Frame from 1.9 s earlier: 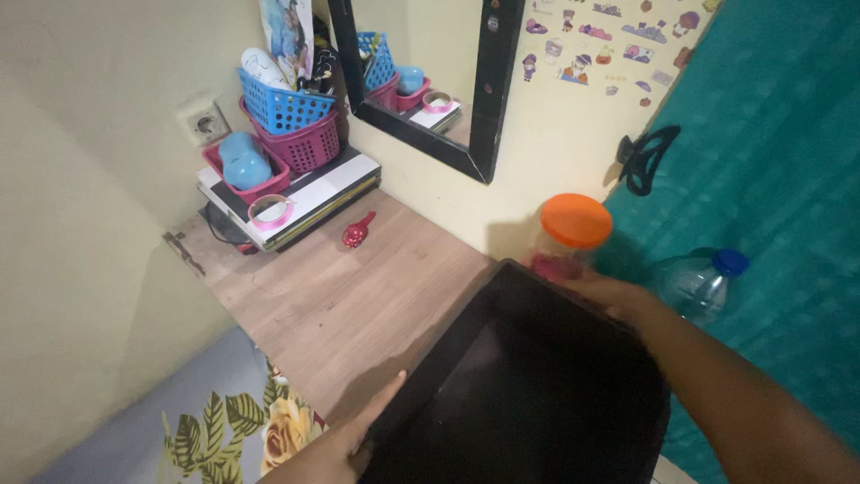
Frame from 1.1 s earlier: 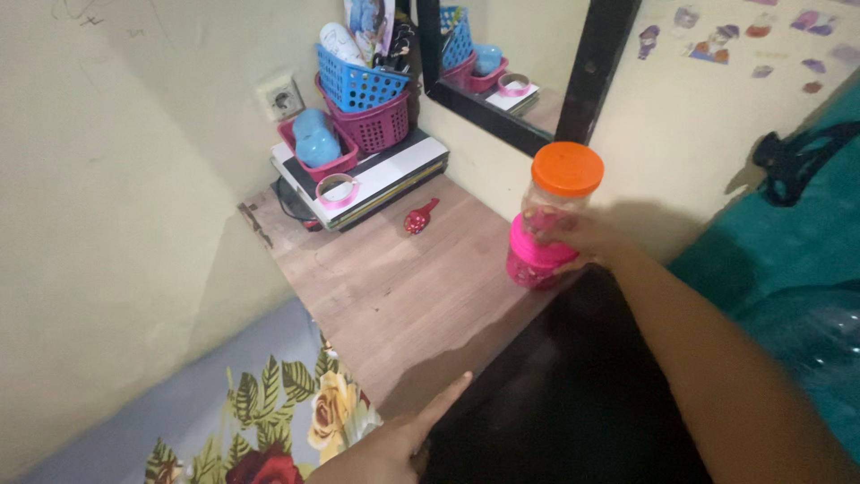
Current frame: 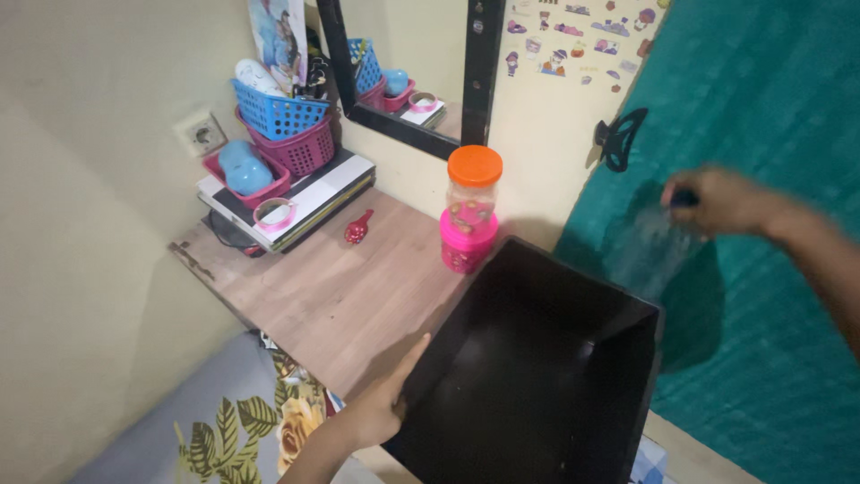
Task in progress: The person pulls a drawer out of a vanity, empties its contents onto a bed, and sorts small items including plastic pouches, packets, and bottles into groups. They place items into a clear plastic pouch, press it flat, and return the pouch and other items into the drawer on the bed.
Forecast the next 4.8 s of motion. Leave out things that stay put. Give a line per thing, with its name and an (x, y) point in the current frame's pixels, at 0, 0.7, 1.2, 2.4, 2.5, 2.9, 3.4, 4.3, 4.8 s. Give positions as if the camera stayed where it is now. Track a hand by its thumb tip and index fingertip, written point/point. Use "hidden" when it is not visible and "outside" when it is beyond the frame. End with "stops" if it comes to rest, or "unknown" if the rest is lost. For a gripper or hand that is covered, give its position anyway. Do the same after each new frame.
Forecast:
black drawer with wooden front: (524, 370) (536, 370) (525, 389) (531, 340) (532, 341) (530, 338) (518, 336) (518, 336) hidden
clear bottle with blue cap: (648, 253) (407, 237) (419, 245) (417, 234) (417, 234) (417, 234) (417, 234) (417, 234) hidden
left hand: (396, 409)/(420, 338) (414, 395)/(440, 320) (408, 398)/(438, 321) (429, 328)/(448, 274) (428, 327)/(449, 271) (439, 313)/(448, 271) (420, 336)/(432, 312) outside unknown
right hand: (668, 217)/(664, 207) (422, 186)/(412, 169) (409, 199)/(403, 173) (625, 352)/(652, 313) (626, 347)/(652, 312) (629, 328)/(673, 312) (583, 330)/(603, 291) outside outside

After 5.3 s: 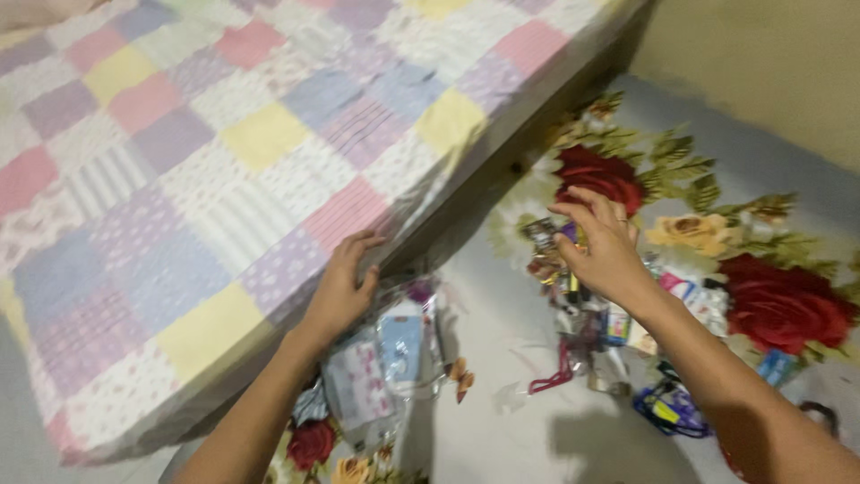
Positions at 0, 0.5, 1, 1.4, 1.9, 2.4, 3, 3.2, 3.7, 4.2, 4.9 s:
translucent pouch with black zip: (357, 386) (357, 386) (368, 398) (398, 399) (403, 397) (363, 420) (398, 395) (401, 401) (411, 402) (410, 411) (348, 454)
plastic bag with pink prints: (365, 379) (365, 379) (365, 379) (417, 388) (433, 368) (433, 373) (447, 425) stops
left hand: (374, 268)/(380, 239) (352, 351)/(356, 332) (334, 364)/(323, 354) (396, 346)/(397, 342) (379, 350)/(379, 352) (353, 358)/(344, 359) (410, 354)/(407, 353) (409, 357)/(408, 355) (395, 366)/(393, 364) (386, 375)/(382, 369) (327, 410)/(325, 403)
right hand: (556, 241)/(551, 209) (431, 311)/(420, 293) (425, 345)/(413, 336) (415, 361)/(414, 339) (446, 337)/(449, 334) (445, 345)/(447, 336) (420, 370)/(417, 356) (413, 370)/(413, 362) (431, 349)/(433, 346) (431, 357)/(435, 339) (438, 361)/(430, 348)

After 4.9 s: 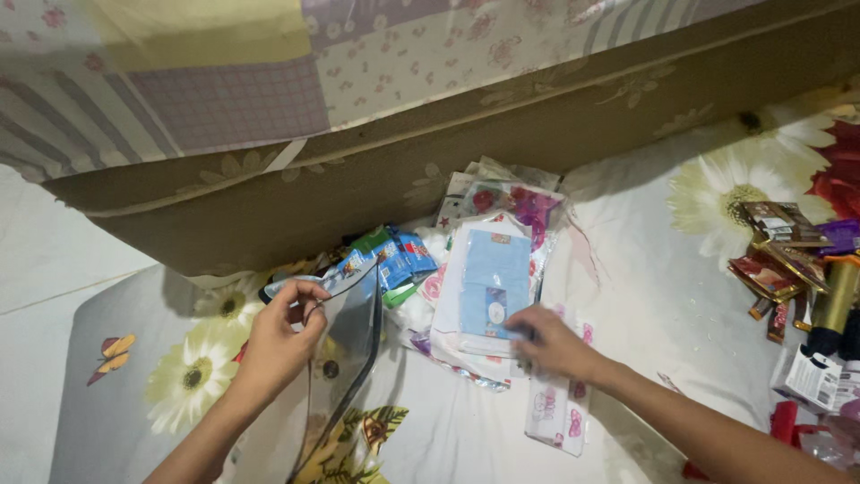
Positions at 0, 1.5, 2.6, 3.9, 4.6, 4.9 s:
translucent pouch with black zip: (316, 383) (346, 382) (353, 385) (358, 398) stops
light blue packet: (493, 285) (496, 309) (490, 302) (593, 301) stops
stack of white envelopes: (454, 302) (454, 302) (454, 302) (454, 302) (482, 297) (505, 311)
left hand: (322, 313)/(324, 299) (371, 322)/(369, 310) (382, 319)/(378, 306) (390, 340)/(386, 323) (388, 343)/(386, 328) (382, 340)/(378, 323)
right hand: (513, 345)/(507, 323) (505, 316)/(533, 278) (507, 303)/(497, 275) (565, 295)/(565, 300) (496, 302)/(523, 284) (535, 307)/(534, 295)

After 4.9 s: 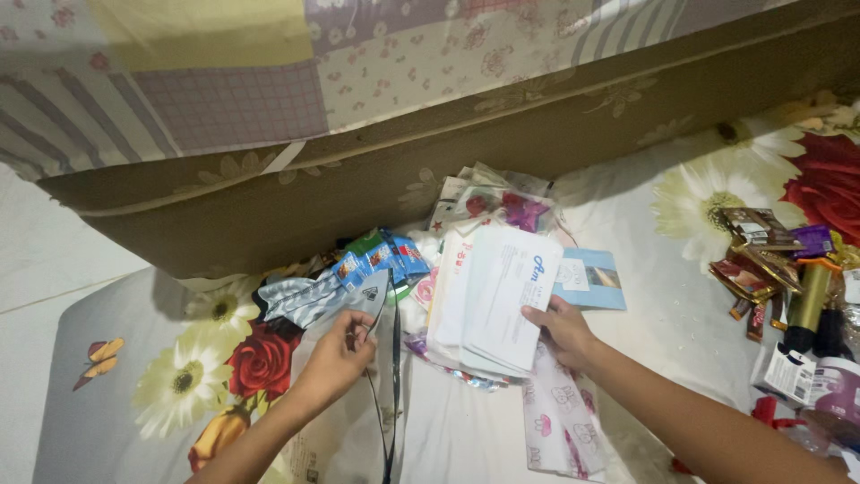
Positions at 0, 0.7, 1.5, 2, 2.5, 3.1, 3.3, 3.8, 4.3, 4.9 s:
translucent pouch with black zip: (347, 397) (353, 405) (389, 407) (392, 400) (388, 419) (360, 355) (397, 290) (398, 299) (356, 353) (358, 351)
stack of white envelopes: (504, 298) (510, 332) (503, 296) (468, 341) (446, 385) (415, 387) (424, 296) (412, 287) hidden hidden
white and red Dermafix packet: (453, 282) (453, 282) (453, 282) (453, 282) (453, 282) (453, 282) (453, 282) (453, 282) (453, 282) (465, 296)
left hand: (375, 342)/(371, 326) (384, 339)/(380, 322) (418, 344)/(411, 322) (423, 330)/(416, 306) (413, 316)/(408, 305) (449, 308)/(445, 292) (430, 351)/(430, 312) (436, 364)/(437, 332) (392, 348)/(386, 336) (383, 338)/(382, 328)
right hand: (526, 310)/(524, 299) (527, 340)/(531, 306) (512, 325)/(526, 286) (482, 374)/(494, 329) (470, 408)/(468, 350) (427, 386)/(424, 337) (444, 334)/(445, 292) (428, 295)/(413, 301) (410, 363)/(401, 359) (471, 299)/(522, 287)

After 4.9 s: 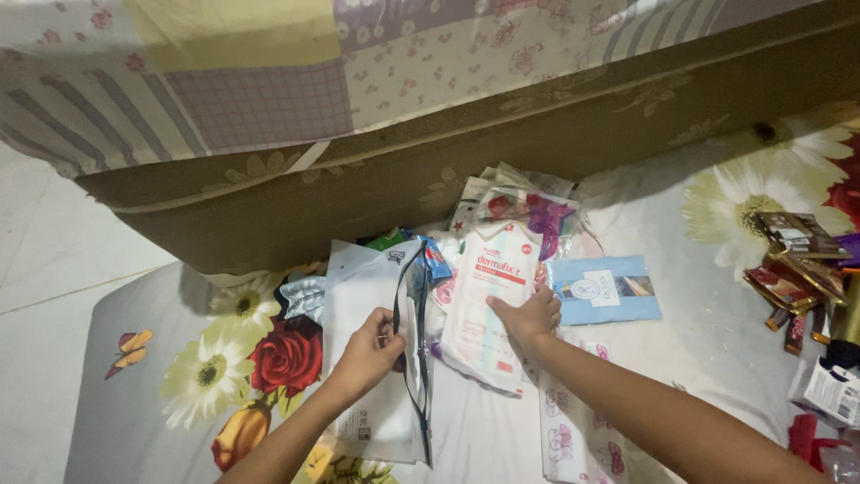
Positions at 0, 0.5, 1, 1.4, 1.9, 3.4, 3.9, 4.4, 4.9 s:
translucent pouch with black zip: (376, 350) (378, 347) (378, 348) (379, 355) (401, 377) (410, 385) (410, 393) (411, 397) (405, 390)
white and red Dermafix packet: (492, 302) (521, 302) (542, 298) hidden (471, 426) (435, 383) (433, 388) (423, 407) (428, 429)
yellow packet: hidden (488, 295) (488, 295) (488, 295) (488, 295) (488, 295) (488, 294) (505, 293) (703, 265)
left hand: (402, 338)/(401, 327) (404, 336)/(401, 327) (404, 329)/(400, 314) (404, 327)/(392, 292) (407, 328)/(398, 302) (390, 316)/(387, 312) (384, 318)/(383, 316) (375, 329)/(374, 323) (384, 339)/(384, 333)
right hand: (491, 301)/(543, 289) (541, 293)/(537, 283) (550, 287)/(559, 267) (477, 312)/(486, 285) (438, 369)/(436, 338) (434, 364)/(426, 350) (503, 308)/(537, 302) (526, 311)/(534, 297) (524, 308)/(529, 295)

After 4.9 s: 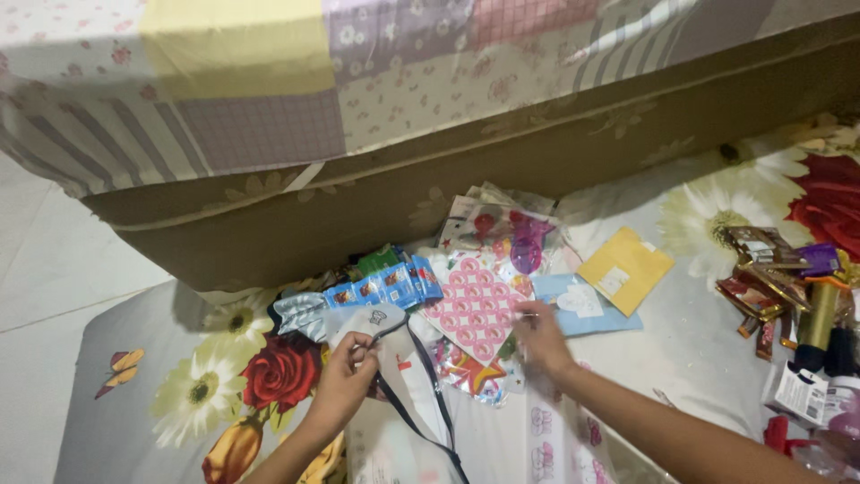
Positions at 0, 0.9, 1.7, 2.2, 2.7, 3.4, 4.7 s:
translucent pouch with black zip: (396, 403) (409, 402) (405, 402) (404, 401) (404, 409) (449, 390) (481, 322)
pink round-sticker sheets: (473, 308) (517, 282) (588, 242) (603, 289) stops
colorful balloon sticker pack: (473, 363) (473, 363) (473, 363) (493, 281) (478, 284) (508, 277) (518, 232)
left hand: (375, 353)/(376, 348) (415, 404)/(417, 394) (415, 395)/(416, 389) (413, 395)/(415, 392) (399, 391)/(403, 382) (464, 377)/(469, 360) (476, 399)/(479, 383)
right hand: (512, 321)/(517, 310) (534, 340)/(543, 289) (608, 284)/(603, 254) (457, 310)/(455, 283) (472, 311)/(457, 280) (497, 281)/(488, 277) (536, 398)/(525, 365)

